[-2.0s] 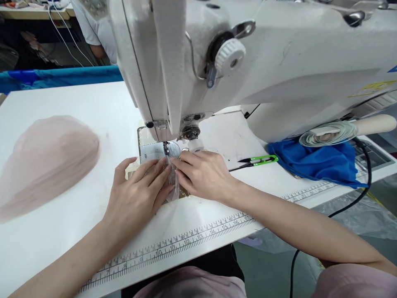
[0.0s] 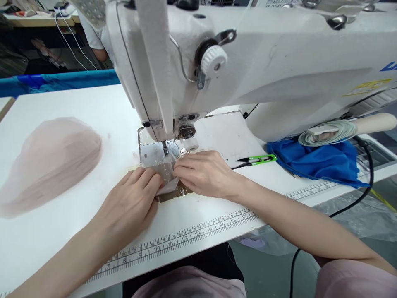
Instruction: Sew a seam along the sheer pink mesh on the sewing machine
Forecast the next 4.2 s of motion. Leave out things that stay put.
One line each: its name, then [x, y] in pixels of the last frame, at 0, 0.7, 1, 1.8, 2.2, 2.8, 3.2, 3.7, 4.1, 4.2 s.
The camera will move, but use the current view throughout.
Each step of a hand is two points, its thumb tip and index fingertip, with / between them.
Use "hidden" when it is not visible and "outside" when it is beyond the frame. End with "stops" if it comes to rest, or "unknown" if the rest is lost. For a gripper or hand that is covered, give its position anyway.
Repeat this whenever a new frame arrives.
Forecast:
sheer pink mesh piece: [166, 175] [163, 167] [169, 176] [167, 168] [162, 160] [163, 162] [162, 161] [161, 157] stops
left hand: [153, 193]/[159, 192] [166, 171]/[162, 180] [165, 187]/[167, 180] [162, 177]/[172, 165] [160, 172]/[169, 161] [159, 178]/[171, 167] [159, 175]/[171, 165] [159, 170]/[169, 161] stops
right hand: [184, 168]/[180, 175] [182, 157]/[178, 164] [185, 169]/[182, 177] [182, 163]/[178, 170] [179, 157]/[172, 160] [180, 161]/[172, 163] [179, 158]/[171, 162] [178, 155]/[174, 160] stops

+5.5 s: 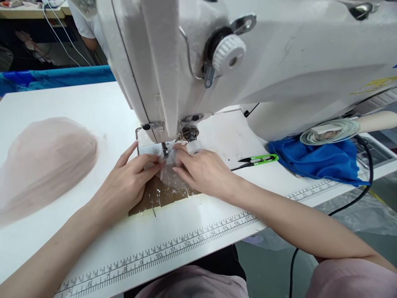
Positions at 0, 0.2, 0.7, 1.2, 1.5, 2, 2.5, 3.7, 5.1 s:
sheer pink mesh piece: [170, 167] [173, 168] [174, 165] [174, 167] [173, 167] [172, 165] [170, 153] [169, 154] [165, 152]
left hand: [143, 171]/[164, 163] [145, 172]/[165, 164] [151, 173]/[168, 162] [158, 179]/[169, 163] [159, 179]/[169, 164] [160, 178]/[170, 162] [157, 178]/[166, 159] [155, 175]/[163, 160] [157, 169]/[162, 153]
right hand: [178, 165]/[177, 162] [189, 162]/[175, 162] [181, 158]/[174, 154] [172, 160]/[170, 151] [173, 161]/[171, 150] [174, 160]/[171, 151] [180, 165]/[172, 167] [178, 162]/[175, 169] [172, 166]/[169, 160]

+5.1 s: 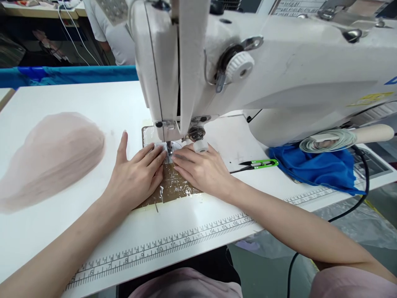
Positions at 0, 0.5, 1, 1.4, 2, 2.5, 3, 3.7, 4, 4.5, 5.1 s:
sheer pink mesh piece: [171, 151] [169, 152] [169, 156] [156, 208] [99, 254] outside outside outside outside outside outside
left hand: [161, 166]/[167, 151] [159, 163]/[166, 150] [161, 172]/[170, 158] [135, 178]/[128, 194] outside [30, 251]/[80, 195] [65, 295]/[66, 279] outside outside outside outside
right hand: [176, 164]/[174, 158] [178, 161]/[175, 154] [183, 167]/[172, 171] [170, 205]/[151, 192] [91, 250]/[114, 230] unknown

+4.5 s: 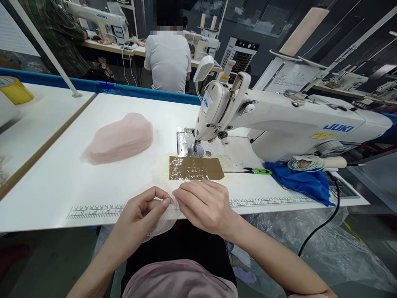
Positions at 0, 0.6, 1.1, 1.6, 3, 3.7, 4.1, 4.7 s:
sheer pink mesh piece: [164, 215] [162, 222] [160, 223] [161, 223] [160, 228] [161, 228] [160, 229] [159, 232]
left hand: [171, 196]/[169, 206] [174, 199]/[171, 212] [175, 200]/[169, 216] [174, 199]/[168, 215] [175, 207]/[162, 222] [176, 207]/[160, 222] [175, 207]/[159, 223] [174, 209]/[158, 225]
right hand: [178, 194]/[176, 197] [180, 200]/[176, 197] [180, 203]/[179, 205] [183, 196]/[181, 201] [181, 198]/[178, 201] [179, 196]/[174, 192] [181, 193]/[178, 193] [181, 200]/[177, 203]

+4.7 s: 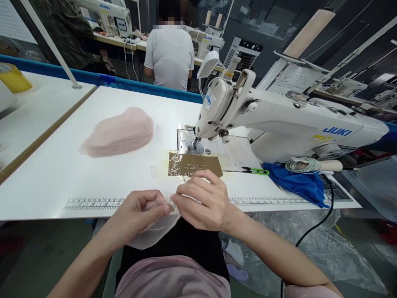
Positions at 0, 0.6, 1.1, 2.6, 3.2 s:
sheer pink mesh piece: [157, 225] [156, 228] [157, 229] [158, 230] [167, 228]
left hand: [173, 204]/[156, 219] [172, 205]/[156, 219] [171, 206]/[156, 220] [170, 206]/[154, 222] [175, 222]/[161, 235]
right hand: [180, 194]/[176, 197] [176, 195]/[173, 199] [178, 191]/[177, 197] [187, 170]/[186, 169] [179, 197]/[172, 210]

